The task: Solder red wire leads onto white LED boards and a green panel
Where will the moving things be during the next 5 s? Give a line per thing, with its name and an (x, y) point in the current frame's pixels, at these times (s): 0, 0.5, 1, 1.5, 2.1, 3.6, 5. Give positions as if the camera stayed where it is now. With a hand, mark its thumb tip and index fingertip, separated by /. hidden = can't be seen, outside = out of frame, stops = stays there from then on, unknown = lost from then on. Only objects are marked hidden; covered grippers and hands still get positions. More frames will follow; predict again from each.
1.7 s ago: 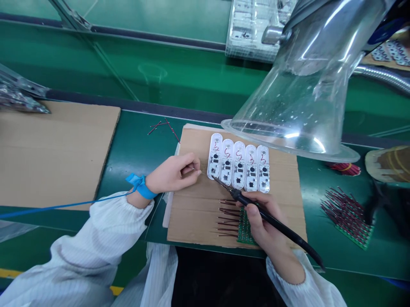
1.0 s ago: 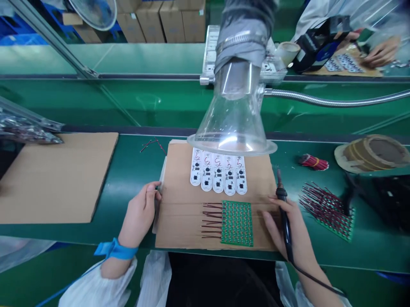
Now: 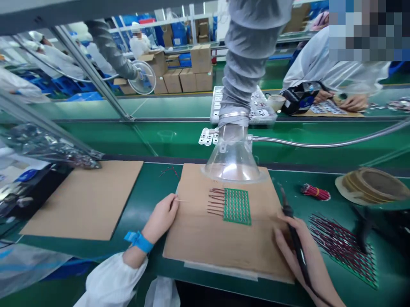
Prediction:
black soldering iron: (292, 230) (248, 215) (244, 223) (244, 223) (257, 231) (261, 251) (260, 251)
green circuit panel with red leads: (236, 206) (232, 210) (229, 216) stops
thin silver solder wire: (181, 201) (178, 187) (175, 175) (201, 200) (207, 212) (211, 226) (211, 226)
left hand: (178, 198)/(177, 206) (178, 170)/(164, 167) (170, 176)/(169, 178) (201, 194)/(202, 194) (210, 207)/(211, 208) (211, 222)/(207, 226) (212, 222)/(207, 225)
right hand: (277, 228)/(277, 218) (232, 219)/(237, 205) (230, 229)/(230, 214) (228, 230)/(230, 213) (243, 225)/(251, 218) (244, 243)/(247, 239) (245, 244)/(247, 241)

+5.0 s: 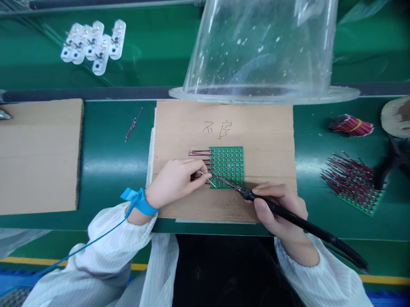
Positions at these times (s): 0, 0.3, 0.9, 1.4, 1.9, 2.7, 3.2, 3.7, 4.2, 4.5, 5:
black soldering iron: (272, 206) (275, 204) (272, 201) (271, 189) (247, 175) (262, 187) (271, 197) (265, 200) stops
green circuit panel with red leads: (227, 167) (227, 167) (227, 167) (227, 167) (221, 162) stops
thin silver solder wire: (208, 180) (209, 180) (209, 180) (208, 176) (200, 177) (185, 179) (191, 177) stops
left hand: (209, 175)/(202, 179) (208, 175)/(202, 179) (209, 175)/(203, 178) (210, 174)/(204, 178) (134, 128)/(129, 130) (196, 167)/(196, 169) (201, 173)/(196, 177) stops
right hand: (252, 198)/(255, 195) (257, 199)/(259, 192) (252, 196)/(254, 189) (254, 190)/(250, 181) (231, 179)/(232, 167) (247, 183)/(254, 171) (252, 191)/(256, 186) (244, 192)/(247, 189) stops

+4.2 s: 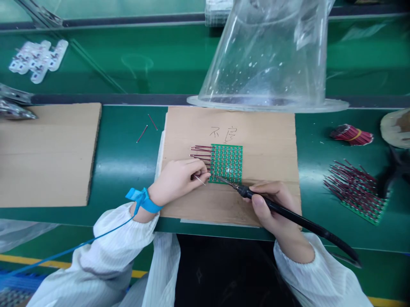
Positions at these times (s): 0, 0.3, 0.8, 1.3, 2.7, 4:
black soldering iron: (268, 202) (266, 201) (268, 201) (261, 187) (276, 200) (271, 208)
thin silver solder wire: (200, 179) (200, 179) (200, 178) (178, 158) (196, 196) (199, 195)
short red wire lead: (142, 134) (142, 134) (142, 134) (142, 134) (204, 182) (202, 183)
left hand: (207, 174)/(200, 179) (207, 173)/(200, 178) (207, 173)/(199, 178) (182, 147)/(177, 151) (208, 183)/(204, 184) (206, 182)/(202, 186)
right hand: (248, 195)/(251, 191) (247, 194)/(249, 190) (249, 194)/(252, 190) (246, 185)/(243, 179) (257, 198)/(263, 190) (254, 200)/(254, 198)

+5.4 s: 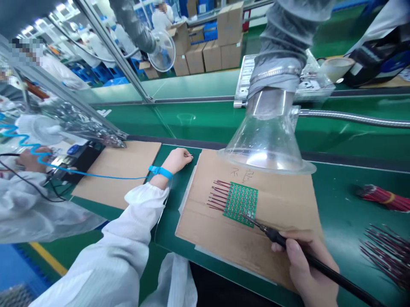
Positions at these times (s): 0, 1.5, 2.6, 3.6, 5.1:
black soldering iron: (295, 250) (289, 215) (284, 218) (284, 215) (288, 216)
short red wire lead: (191, 157) (227, 182) stops
left hand: (192, 158)/(190, 160) (231, 186)/(227, 187) stops
right hand: (286, 238)/(281, 239) (271, 204)/(272, 205) (267, 210)/(270, 207) (267, 207)/(269, 205) (272, 204)/(270, 206)

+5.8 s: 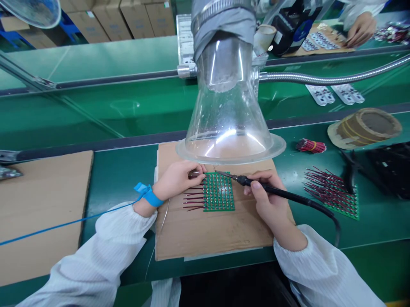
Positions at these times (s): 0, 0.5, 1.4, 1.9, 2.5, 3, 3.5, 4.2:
black soldering iron: (264, 186) (349, 172) (319, 214) (334, 217) (289, 216) (177, 211) (127, 210) (136, 204)
banded bundle of red wires: (311, 147) (316, 147) (276, 192) (289, 205) (248, 210) (141, 222) (99, 219) (102, 215)
left hand: (204, 176)/(201, 180) (205, 175)/(200, 179) (288, 189)/(277, 185) (307, 221)/(283, 206) (256, 211)/(247, 209) (155, 214)/(159, 209) (120, 210)/(123, 201) (122, 201)/(133, 199)
right hand: (250, 181)/(249, 180) (323, 158)/(319, 151) (285, 203)/(305, 201) (292, 209)/(294, 198) (265, 208)/(261, 208) (154, 211)/(155, 216) (92, 215)/(106, 215) (100, 205)/(116, 209)

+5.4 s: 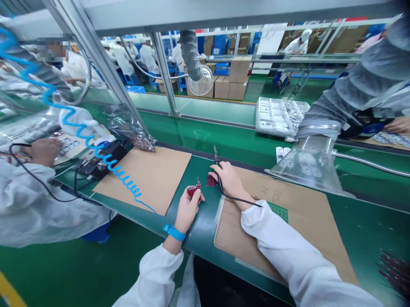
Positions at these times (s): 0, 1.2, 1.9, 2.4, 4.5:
black soldering iron: (219, 173) outside outside (294, 234) (313, 238)
green circuit panel with red leads: (277, 213) (277, 213) (277, 213) (278, 225) (283, 253)
banded bundle of red wires: (193, 192) (401, 278) outside outside outside
bunch of white LED boards: (282, 154) (282, 154) (257, 153) (242, 152) (252, 203)
left hand: (200, 187)/(199, 193) (364, 271)/(331, 270) unknown
right hand: (210, 171)/(210, 170) (370, 275)/(388, 261) (402, 261)/(407, 253) (273, 237)/(281, 218) (297, 228)/(295, 220)

